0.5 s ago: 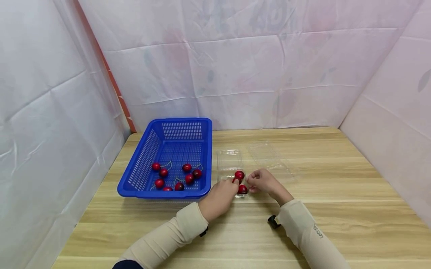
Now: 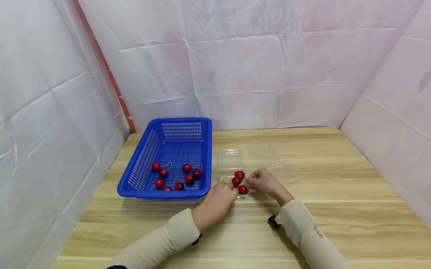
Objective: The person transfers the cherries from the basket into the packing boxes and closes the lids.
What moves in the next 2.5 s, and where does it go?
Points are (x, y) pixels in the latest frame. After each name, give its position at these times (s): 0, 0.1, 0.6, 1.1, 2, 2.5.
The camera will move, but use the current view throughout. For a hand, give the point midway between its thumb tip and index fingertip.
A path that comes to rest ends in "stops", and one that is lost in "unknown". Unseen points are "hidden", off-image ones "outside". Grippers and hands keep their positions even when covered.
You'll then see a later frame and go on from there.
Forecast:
left hand: (237, 197) (237, 199) (235, 214) (219, 208) (202, 163) (200, 160)

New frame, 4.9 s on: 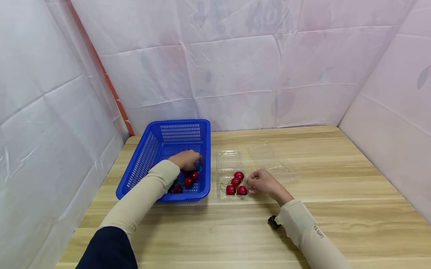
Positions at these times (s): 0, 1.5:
left hand: (204, 167) (195, 162)

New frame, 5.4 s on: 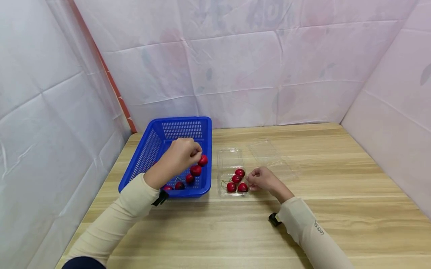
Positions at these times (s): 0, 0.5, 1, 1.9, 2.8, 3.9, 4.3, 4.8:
pair of red cherries: (199, 166) (209, 172) (219, 179) (233, 178) hidden hidden (225, 180) (224, 179)
left hand: (205, 156) (215, 161) (225, 169) (238, 171) (237, 176) (250, 183) (254, 188) (254, 190)

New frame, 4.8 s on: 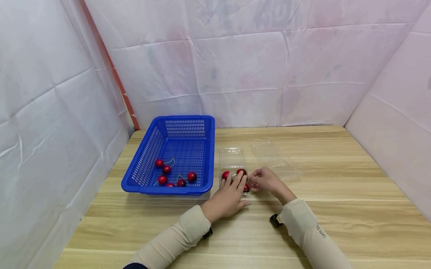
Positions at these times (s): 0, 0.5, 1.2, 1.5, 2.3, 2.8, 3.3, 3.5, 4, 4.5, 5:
right hand: (256, 181) (256, 181) (256, 181) (256, 181) (261, 174) (261, 153) (253, 156) (253, 156) (254, 151) (256, 146) (255, 142)

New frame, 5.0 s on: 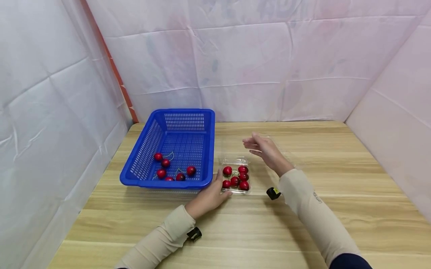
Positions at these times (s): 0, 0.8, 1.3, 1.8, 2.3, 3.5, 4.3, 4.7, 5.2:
left hand: (233, 181) (231, 184) (230, 189) (238, 196) (238, 197) (238, 194) (228, 190) (226, 196) (227, 194)
right hand: (256, 138) (248, 163) (248, 177) (249, 182) (256, 171) (258, 191) stops

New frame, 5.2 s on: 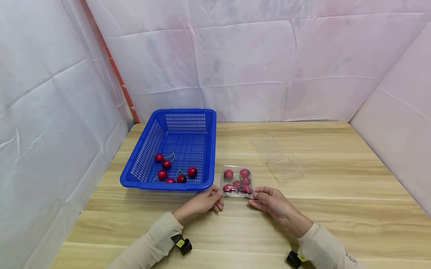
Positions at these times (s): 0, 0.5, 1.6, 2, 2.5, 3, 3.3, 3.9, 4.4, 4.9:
clear plastic clamshell box: (277, 157) (277, 157) (277, 157) (277, 157) (277, 157) (279, 157) (276, 160) (265, 169) stops
left hand: (229, 197) (231, 196) (231, 198) (226, 214) (219, 216) (212, 213) (212, 211) (212, 211) (198, 186) (189, 136)
right hand: (261, 195) (261, 195) (261, 195) (264, 198) (299, 161) (308, 156) (301, 163) (291, 176) stops

